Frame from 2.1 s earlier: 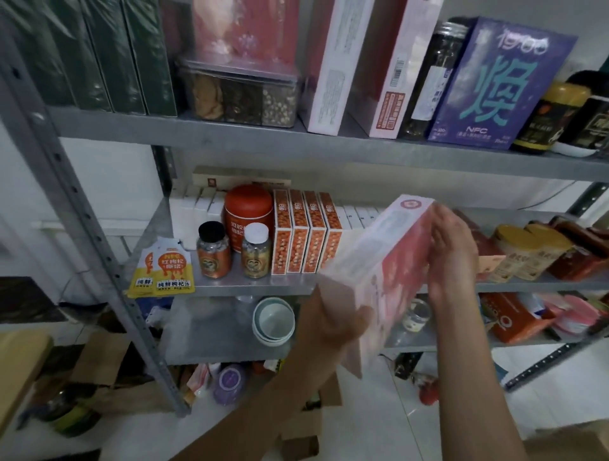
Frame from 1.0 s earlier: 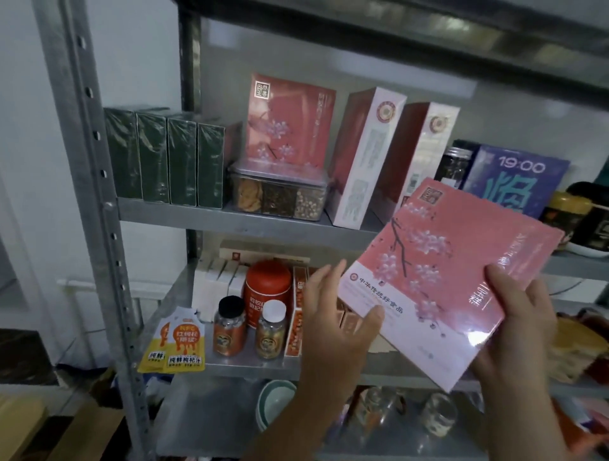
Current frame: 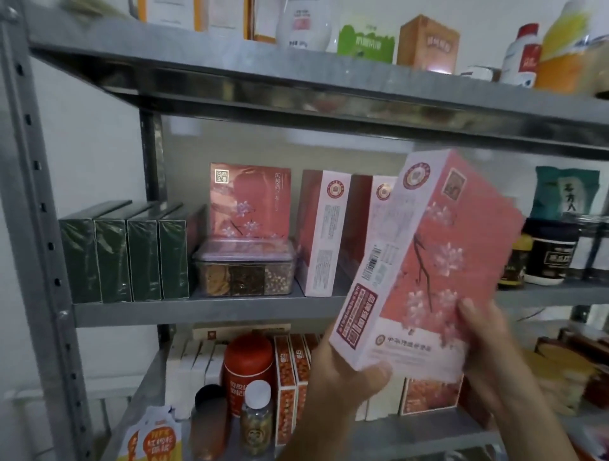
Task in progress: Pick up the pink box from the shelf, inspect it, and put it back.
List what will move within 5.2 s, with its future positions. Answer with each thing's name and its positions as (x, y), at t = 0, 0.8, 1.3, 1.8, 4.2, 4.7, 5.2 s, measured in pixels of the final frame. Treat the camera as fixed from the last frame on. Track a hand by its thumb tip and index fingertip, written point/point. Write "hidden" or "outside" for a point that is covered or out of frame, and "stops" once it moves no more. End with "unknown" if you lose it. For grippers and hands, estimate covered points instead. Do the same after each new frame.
pink blossom box: (428, 266) (424, 248) (368, 225) (352, 221) (327, 245) stops
pink blossom box: (371, 214) (371, 214) (371, 214) (371, 214) (468, 377) (464, 375) (458, 344)
left hand: (396, 379)/(391, 326) (341, 206)/(338, 152) (333, 190)/(338, 155) (356, 215)/(348, 160) (395, 382)/(403, 384) (404, 376)/(390, 363) (455, 427)/(417, 359)
right hand: (455, 292)/(449, 264) (396, 279)/(450, 275) (360, 249)/(423, 229) (351, 238)/(370, 212) unknown

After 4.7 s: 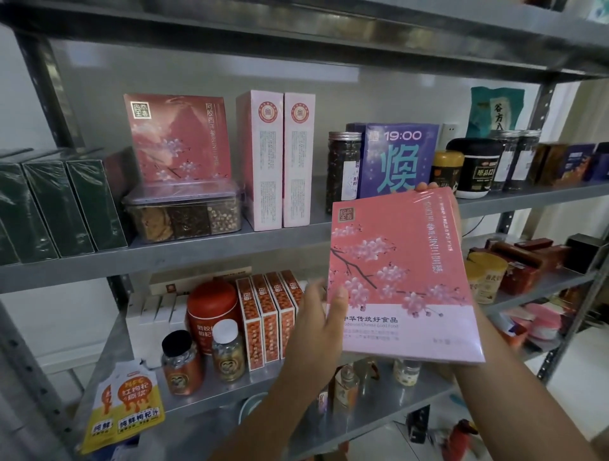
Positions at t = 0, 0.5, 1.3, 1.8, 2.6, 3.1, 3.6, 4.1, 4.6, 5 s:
pink blossom box: (402, 276) (396, 252) (396, 242) (402, 249) (404, 222) (456, 175) (362, 173) (327, 158) stops
left hand: (347, 281)/(338, 277) (391, 315)/(359, 266) (322, 262)/(322, 255) (327, 266)/(340, 272) (356, 293)/(361, 258) (308, 96)/(304, 62) (289, 109)/(276, 99) (290, 95)/(288, 76) (318, 118)/(305, 74) (319, 136)/(299, 89)

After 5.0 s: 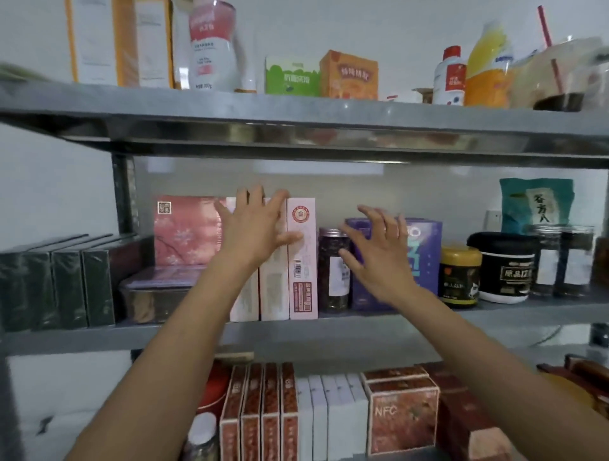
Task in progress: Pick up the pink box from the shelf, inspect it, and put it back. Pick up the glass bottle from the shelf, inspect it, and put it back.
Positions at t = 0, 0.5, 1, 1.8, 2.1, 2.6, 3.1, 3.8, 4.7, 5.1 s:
glass jar with silver lid and white label: (333, 270) (337, 269) (375, 304) (421, 347) (421, 359) (413, 345) (408, 339) (384, 306) (336, 272) (336, 271)
left hand: (300, 232)/(284, 192) (305, 248)/(287, 193) (364, 277)/(392, 297) (413, 339)/(424, 345) (405, 326)/(455, 322) (411, 332)/(455, 348) (405, 360)/(403, 350) (398, 349)/(374, 320) (320, 324)/(298, 289) (320, 324)/(298, 290)
right hand: (341, 248)/(346, 232) (326, 267)/(342, 239) (377, 257)/(380, 245) (405, 272)/(397, 280) (399, 291)/(376, 304) (421, 271)/(393, 272) (405, 268)/(401, 266) (380, 292)/(394, 247) (327, 262)/(343, 226) (325, 265)/(344, 222)

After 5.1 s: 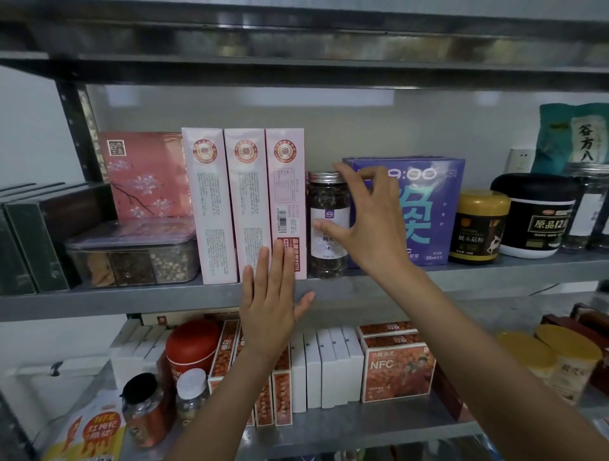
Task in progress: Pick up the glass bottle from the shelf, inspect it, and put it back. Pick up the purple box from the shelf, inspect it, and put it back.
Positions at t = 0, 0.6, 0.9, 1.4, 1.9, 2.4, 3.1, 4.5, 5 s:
blue-purple 19:00 box: (409, 212) (409, 212) (396, 214) (419, 228) (439, 277) (447, 370) (449, 377) (464, 337) (498, 342)
left hand: (311, 284)/(284, 247) (315, 288)/(288, 247) (314, 289)/(288, 246) (324, 294)/(289, 247) (398, 305)/(359, 229) (399, 337)/(385, 328) (419, 358)/(396, 330) (466, 389)/(424, 321) (457, 423)/(438, 357)
right hand: (316, 217)/(340, 163) (360, 183)/(387, 136) (399, 178)/(411, 157) (428, 213)/(457, 169) (465, 267)/(490, 223) (483, 312)/(510, 246) (521, 435)/(461, 371) (509, 356)/(470, 328) outside

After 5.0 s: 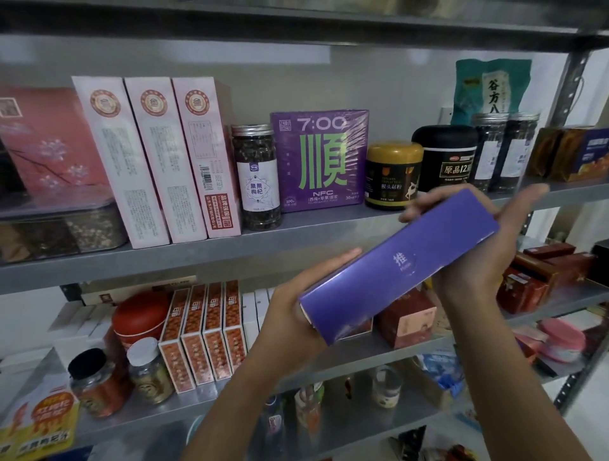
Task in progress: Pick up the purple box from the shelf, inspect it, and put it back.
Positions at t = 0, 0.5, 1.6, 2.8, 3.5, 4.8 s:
blue-purple 19:00 box: (400, 266) (392, 265) (356, 250) (411, 285) (365, 280) (326, 253)
left hand: (358, 329)/(342, 279) (381, 302)/(359, 226) (316, 241)/(295, 227) (393, 371)/(360, 256) (346, 291)/(329, 251) (291, 278)/(268, 226)
right hand: outside (537, 222)/(420, 219) (404, 286)/(388, 253) (564, 219)/(462, 233) (511, 206)/(425, 208) (332, 155)/(328, 100)

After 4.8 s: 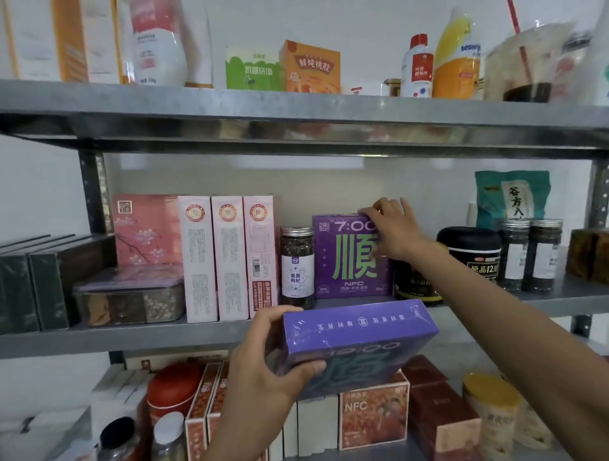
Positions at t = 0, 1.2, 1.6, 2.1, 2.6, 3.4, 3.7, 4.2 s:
blue-purple 19:00 box: (354, 347) (353, 274) (374, 263) (361, 259) stops
purple 7:00 box: (351, 257) (527, 224) (565, 308) (482, 358) (408, 389) (399, 384) (379, 399) (377, 403)
left hand: (321, 368)/(306, 320) (335, 263)/(308, 236) (368, 242)/(347, 214) (353, 236)/(332, 207) (341, 242)/(326, 212) (351, 365)/(352, 337) (328, 358)/(333, 360) (318, 354)/(327, 363)
right hand: (363, 250)/(360, 205) (539, 231)/(595, 217) (572, 307)/outside (499, 328)/(522, 300) (423, 388)/(424, 326) (416, 390)/(418, 324) (408, 352)/(417, 299) (409, 413)/(390, 382)

